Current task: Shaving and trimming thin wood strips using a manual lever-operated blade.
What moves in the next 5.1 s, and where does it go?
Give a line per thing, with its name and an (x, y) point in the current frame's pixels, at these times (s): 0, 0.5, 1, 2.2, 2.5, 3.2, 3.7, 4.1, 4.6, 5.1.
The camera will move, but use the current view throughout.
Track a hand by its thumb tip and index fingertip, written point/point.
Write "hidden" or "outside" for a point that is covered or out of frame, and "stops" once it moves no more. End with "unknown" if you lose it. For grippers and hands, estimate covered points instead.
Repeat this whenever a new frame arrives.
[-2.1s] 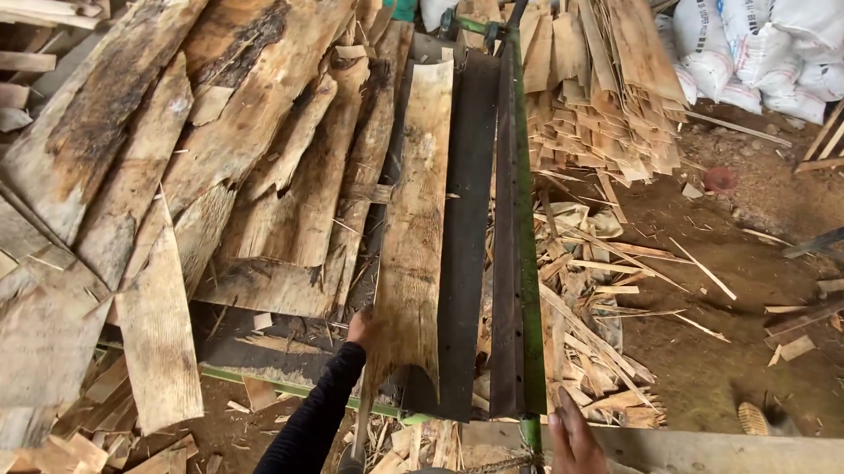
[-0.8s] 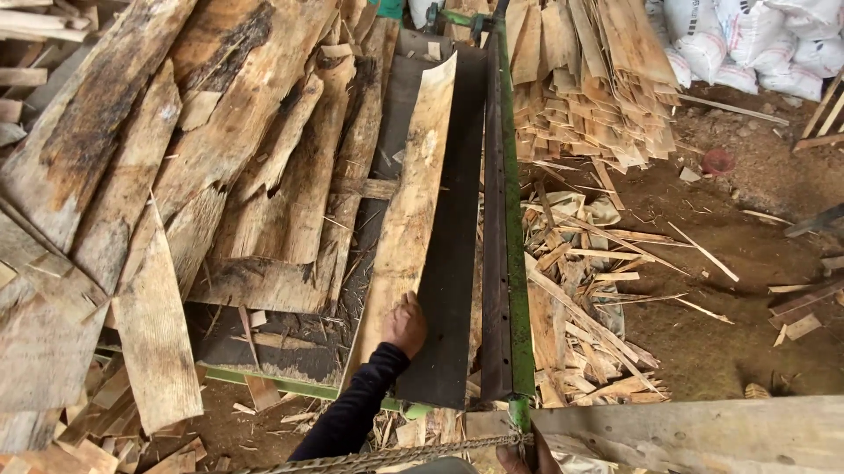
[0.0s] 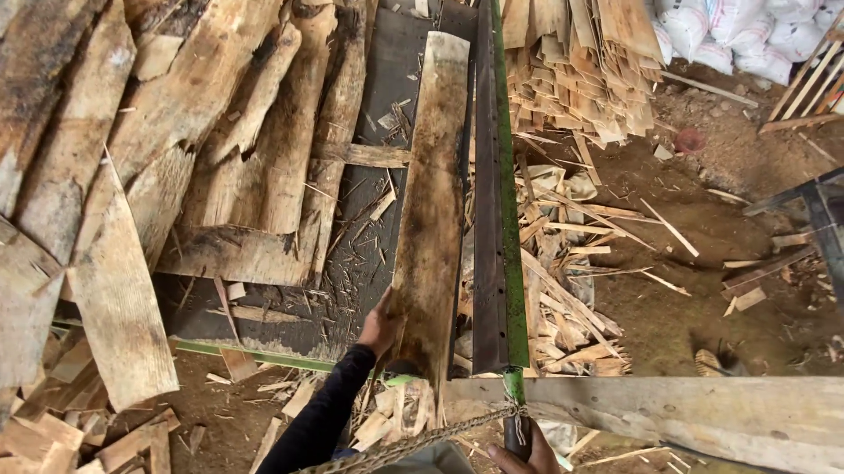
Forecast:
green lever blade with handle: (500, 198) (492, 190) (490, 191) (475, 209) (482, 190) (485, 197) (494, 197) (497, 198) (484, 178) (472, 193)
long stained wood veneer sheet: (433, 204) (436, 203) (438, 198) (438, 210) (430, 203) (411, 193) (411, 182) (437, 223) (439, 240) (442, 237)
left hand: (404, 316)/(389, 285) (415, 320)/(399, 289) (417, 318)/(403, 291) (419, 317)/(404, 293) (406, 313)/(394, 290) (412, 347)/(386, 302) (384, 323)/(382, 289) (394, 362)/(395, 337) (406, 381)/(403, 349) (412, 360)/(409, 332)
right hand: (497, 446)/(511, 421) (514, 446)/(527, 416) (513, 450)/(523, 420) (458, 435)/(474, 430) (492, 439)/(508, 436) (487, 432)/(500, 431) (492, 429)/(503, 424) (497, 432)/(506, 423) (501, 434)/(511, 411) (484, 434)/(495, 416)

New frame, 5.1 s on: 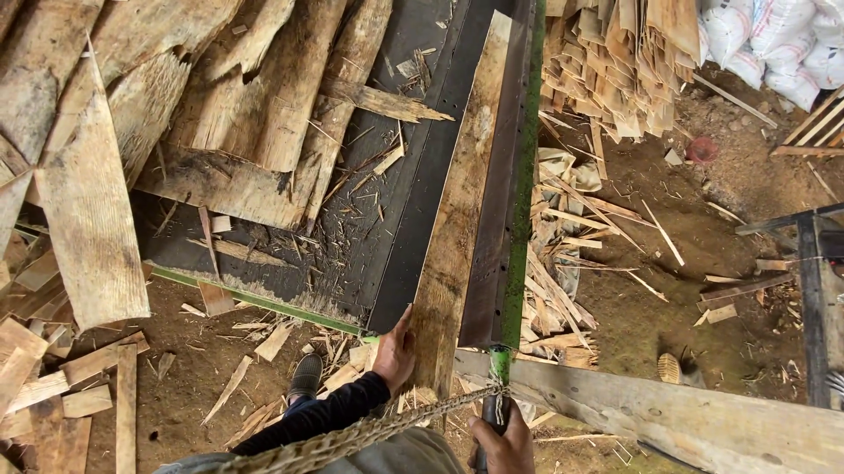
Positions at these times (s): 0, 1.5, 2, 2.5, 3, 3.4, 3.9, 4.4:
green lever blade with handle: (509, 171) (580, 202) (558, 185) (534, 186) (534, 191) (525, 190) (518, 189) (508, 193)
long stained wood veneer sheet: (462, 211) (482, 191) (474, 192) (471, 202) stops
left hand: (409, 332)/(410, 303) (441, 300)/(440, 271) (438, 296)/(435, 269) (440, 299)/(439, 268) (439, 291)/(435, 266) (446, 301)/(444, 271) (449, 307)/(445, 275) (435, 306)/(443, 270)
right hand: (474, 419)/(486, 402) (486, 421)/(500, 410) (476, 419)/(487, 409) (472, 405)/(487, 396) (478, 410)/(492, 400) (482, 410)/(497, 399) (478, 410)/(499, 396) (459, 404)/(477, 396)

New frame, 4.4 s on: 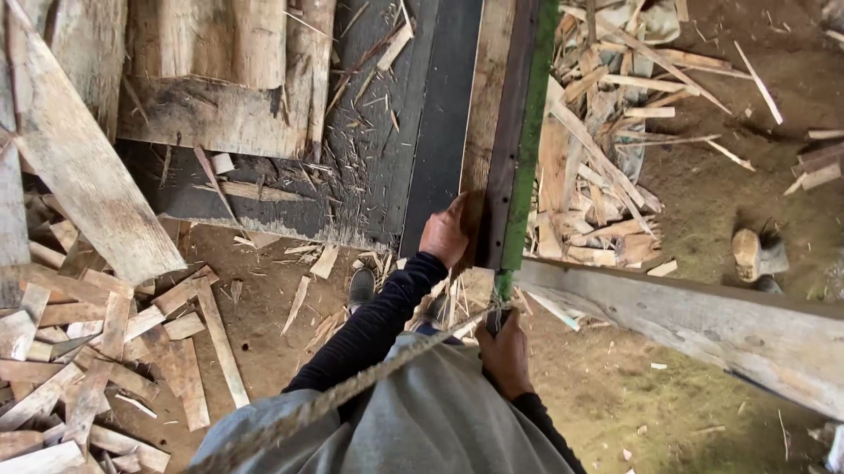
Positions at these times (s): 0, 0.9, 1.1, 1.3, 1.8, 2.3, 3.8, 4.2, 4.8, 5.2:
green lever blade with handle: (524, 92) (577, 69) (611, 66) (627, 93) (627, 93) (613, 107) hidden hidden (600, 138) (629, 174)
long stained wood veneer sheet: (485, 103) (478, 75) (502, 60) (479, 22) (344, 65) (251, 123) (71, 140) (64, 195) hidden hidden
left hand: (456, 229)/(462, 189) (450, 219)/(454, 209) (471, 235)/(475, 225) (477, 266)/(479, 255) (371, 116)/(373, 89) (330, 149)/(329, 138) (314, 237)/(282, 220) (190, 256)/(231, 246) (386, 277)/(397, 264) (533, 407)/(540, 398)
right hand: (484, 327)/(504, 318) (510, 335)/(519, 335) (528, 338)/(557, 320) (538, 298)/(572, 265) (492, 257)/(487, 230) (536, 375)/(537, 359) unknown

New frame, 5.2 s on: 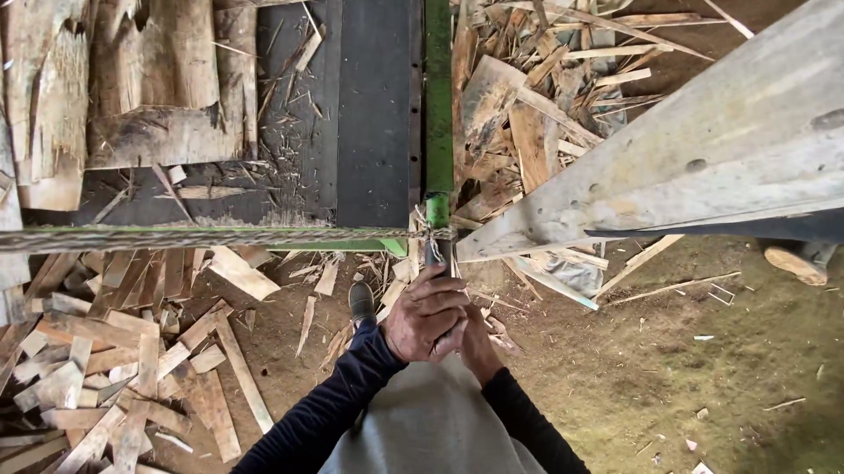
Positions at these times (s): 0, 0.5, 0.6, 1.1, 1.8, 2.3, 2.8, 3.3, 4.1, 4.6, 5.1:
green lever blade with handle: (435, 66) (437, 67) (436, 57) (421, 131) (465, 221) (478, 223) (391, 246) (438, 213) (459, 168) hidden hidden
narrow wood veneer strip: hidden hidden hidden (439, 163) (439, 163) (460, 164) (465, 188) (455, 201) hidden hidden outside
left hand: (461, 326)/(465, 316) (465, 330)/(471, 318) (474, 318)/(475, 303) (411, 291)/(419, 295) (456, 292)/(451, 297) (478, 295)/(468, 297) (365, 212)/(359, 213) (470, 265)/(463, 264) (458, 287)/(462, 278) unknown
right hand: (450, 318)/(451, 301) (460, 298)/(455, 301) (455, 284)/(451, 285) (431, 252)/(432, 246) (424, 248)/(437, 235) (426, 227)/(432, 219) (440, 262)/(450, 255) (427, 267)/(437, 266) (431, 247)/(432, 240) unknown

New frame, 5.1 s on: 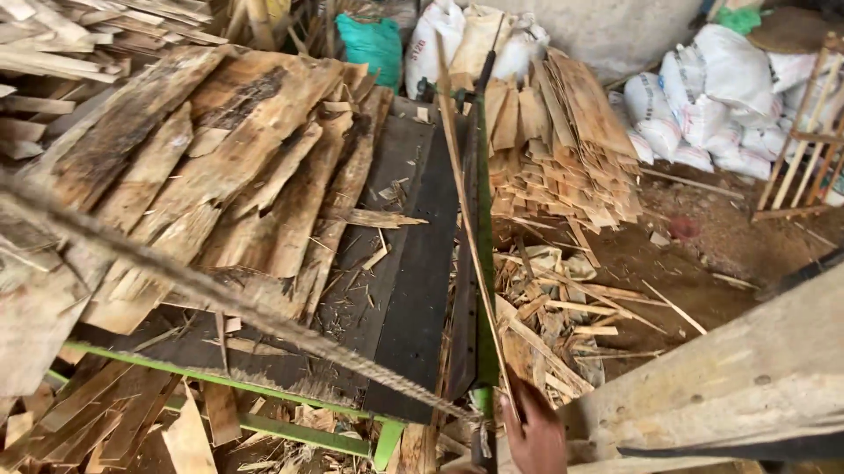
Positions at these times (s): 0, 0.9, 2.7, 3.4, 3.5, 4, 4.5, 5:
green lever blade with handle: hidden (466, 256) hidden (462, 243) (462, 243) (438, 247) stops
narrow wood veneer strip: (475, 250) (159, 275) (284, 286) (277, 288) (275, 289) (311, 228) (420, 216) (406, 257)

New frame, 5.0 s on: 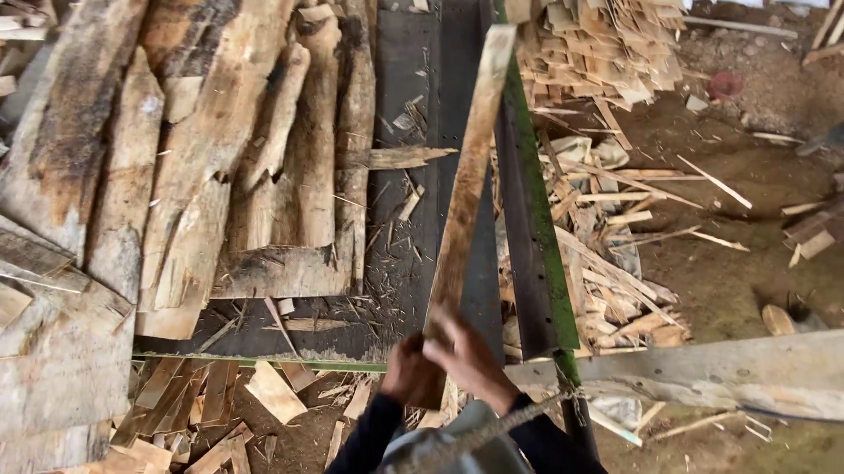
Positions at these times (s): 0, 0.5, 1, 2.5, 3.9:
green lever blade with handle: (525, 191) (525, 191) (534, 182) (511, 194) (506, 192)
narrow wood veneer strip: (468, 191) (464, 214) (482, 188) (481, 196) (479, 195)
left hand: (430, 355)/(436, 345) (467, 347)/(451, 312) (484, 309)/(465, 274) (478, 317)/(465, 282) (485, 296)/(466, 266)
right hand: (443, 335)/(461, 302) (573, 416)/(580, 396) (559, 410)/(582, 378) (533, 415)/(553, 388) (544, 408)/(564, 375)

